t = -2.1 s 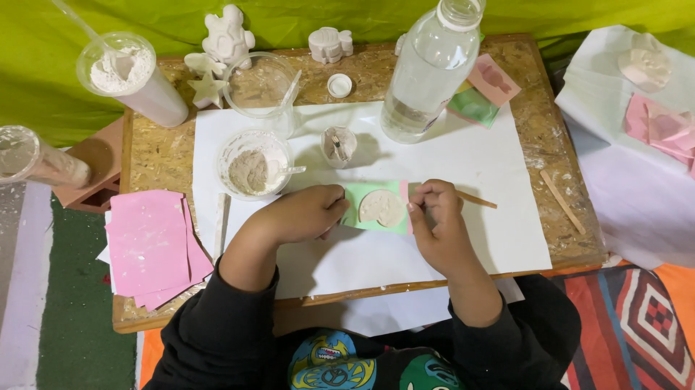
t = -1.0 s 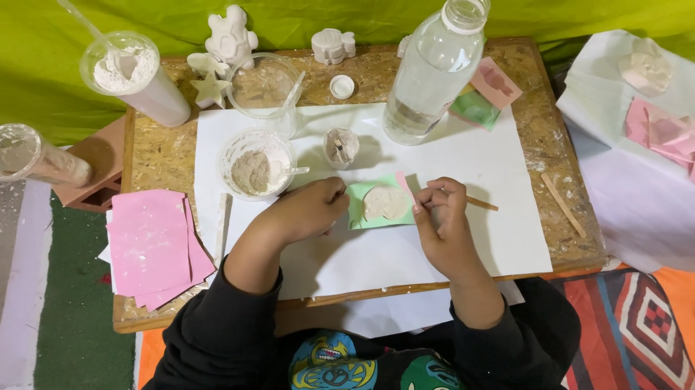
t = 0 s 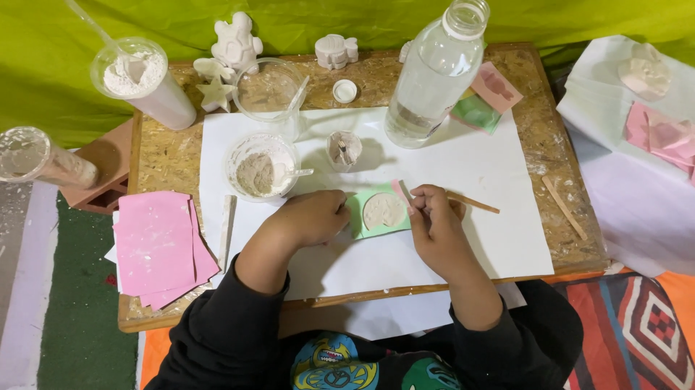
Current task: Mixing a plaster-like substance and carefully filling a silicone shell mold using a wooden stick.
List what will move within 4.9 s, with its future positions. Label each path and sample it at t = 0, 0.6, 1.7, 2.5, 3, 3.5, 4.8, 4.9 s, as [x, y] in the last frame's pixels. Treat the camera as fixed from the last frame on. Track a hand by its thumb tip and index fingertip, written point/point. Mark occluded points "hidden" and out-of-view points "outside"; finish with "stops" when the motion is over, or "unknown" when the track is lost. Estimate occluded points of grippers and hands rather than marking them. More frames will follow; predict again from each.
pink paper sheet: [155, 244] [155, 244] [112, 273] [440, 224] [464, 228] [445, 253] [413, 276] [442, 237]
left hand: [343, 213]/[340, 226] [271, 258]/[286, 254] [76, 280]/[47, 281] [338, 254]/[328, 249] [350, 252]/[342, 237] [353, 256]/[351, 244] stops
right hand: [416, 208]/[416, 195] [422, 206]/[434, 187] [427, 209]/[438, 190] [466, 233]/[474, 240] [472, 240]/[475, 243] [444, 269]/[449, 269] [431, 273]/[434, 275] [459, 247]/[459, 249]

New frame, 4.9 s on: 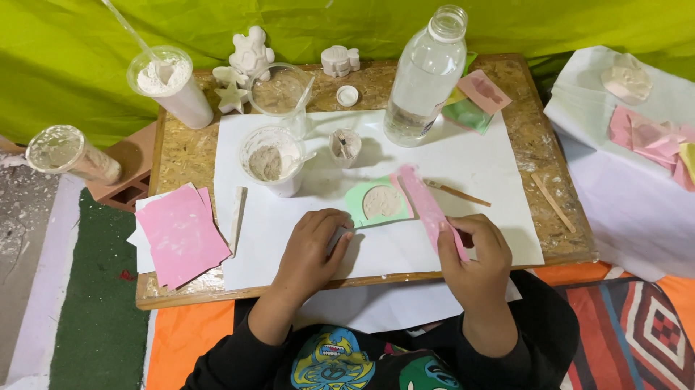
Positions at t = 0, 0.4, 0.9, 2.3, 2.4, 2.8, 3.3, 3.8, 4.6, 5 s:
pink paper sheet: [430, 213] [447, 207] [403, 237] [451, 195] [412, 218] [397, 240] [450, 227] [406, 236] [410, 259] [438, 238]
left hand: [351, 234]/[349, 224] [351, 234]/[349, 226] [349, 233]/[351, 225] [352, 229]/[345, 201] stops
right hand: [447, 224]/[446, 226] [455, 220]/[455, 223] [420, 260]/[425, 259] [461, 210]/[465, 212] [426, 236]/[429, 239] [416, 243]/[421, 245] [447, 215]/[450, 218] [417, 256]/[421, 262] [435, 252]/[430, 241] [446, 231]/[441, 219]

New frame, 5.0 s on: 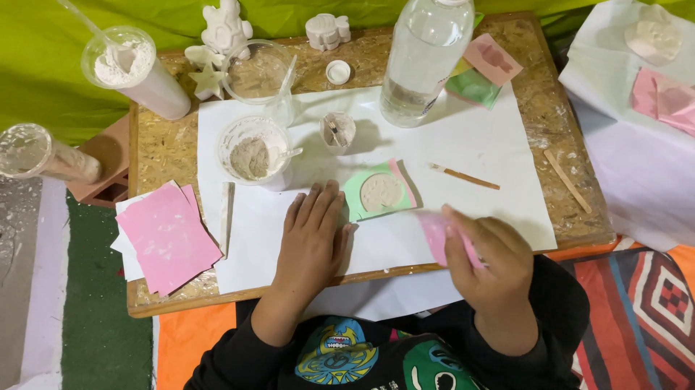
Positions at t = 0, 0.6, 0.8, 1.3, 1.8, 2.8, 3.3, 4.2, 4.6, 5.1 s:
pink paper sheet: [443, 235] [422, 275] [444, 213] [416, 259] [453, 211] [456, 201] [418, 263] [450, 225] [450, 199] [399, 266]
right hand: [452, 227]/[446, 214] [442, 265]/[428, 255] [455, 229]/[448, 213] [437, 249]/[429, 231] [469, 223]/[464, 211] [477, 213]/[469, 202] [439, 266]/[423, 258] [461, 219]/[454, 204] [466, 213]/[465, 199] [419, 268]/[407, 262]

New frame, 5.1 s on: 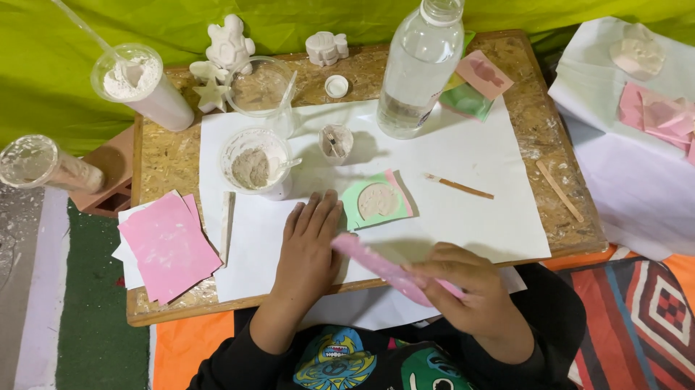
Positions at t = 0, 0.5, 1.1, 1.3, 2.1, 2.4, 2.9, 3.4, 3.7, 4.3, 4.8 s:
pink paper sheet: [395, 273] [424, 239] [385, 309] [441, 212] [412, 234] [437, 211] [400, 281] [435, 213] [447, 204] [442, 232] [433, 223]
right hand: [415, 274]/[402, 268] [439, 238]/[434, 225] [418, 299]/[403, 295] [454, 225]/[449, 213] [433, 255]/[426, 244] [446, 226]/[440, 214] [423, 270]/[408, 262] [446, 227]/[439, 216] [469, 215]/[462, 206] [450, 224]/[446, 211] [448, 241]/[440, 229]

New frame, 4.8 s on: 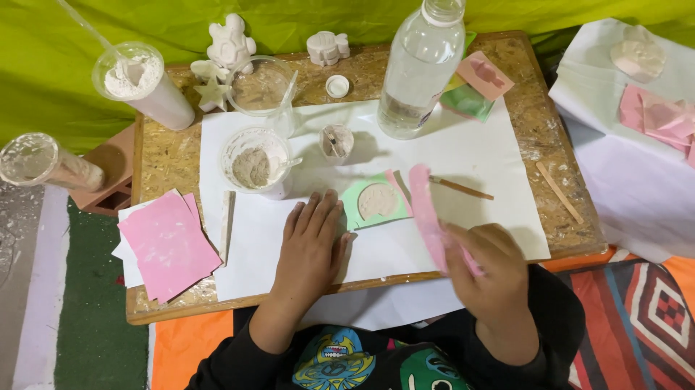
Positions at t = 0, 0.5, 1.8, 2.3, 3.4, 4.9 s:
pink paper sheet: [433, 223] [426, 255] [412, 282] [445, 232] [427, 220] [399, 280]
right hand: [448, 241]/[440, 229] [443, 246]/[429, 240] [426, 280]/[412, 272] [451, 225]/[442, 214] [451, 232]/[435, 220] [418, 267]/[407, 263]

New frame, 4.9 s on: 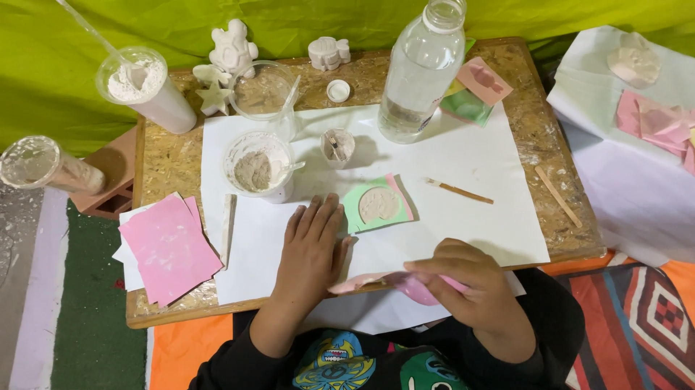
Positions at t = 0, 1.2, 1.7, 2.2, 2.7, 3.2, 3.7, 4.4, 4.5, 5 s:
pink paper sheet: [401, 283] [440, 205] [439, 214] [393, 289] [435, 220] [414, 230] [418, 249] [440, 232] [431, 220] [418, 255]
right hand: [419, 270]/[409, 266] [462, 220]/[460, 208] [459, 232]/[458, 220] [428, 276]/[413, 269] [454, 226]/[449, 215] [436, 246]/[426, 242] [441, 245]/[435, 231] [450, 226]/[444, 217] [444, 238]/[441, 229] [443, 247]/[437, 243]

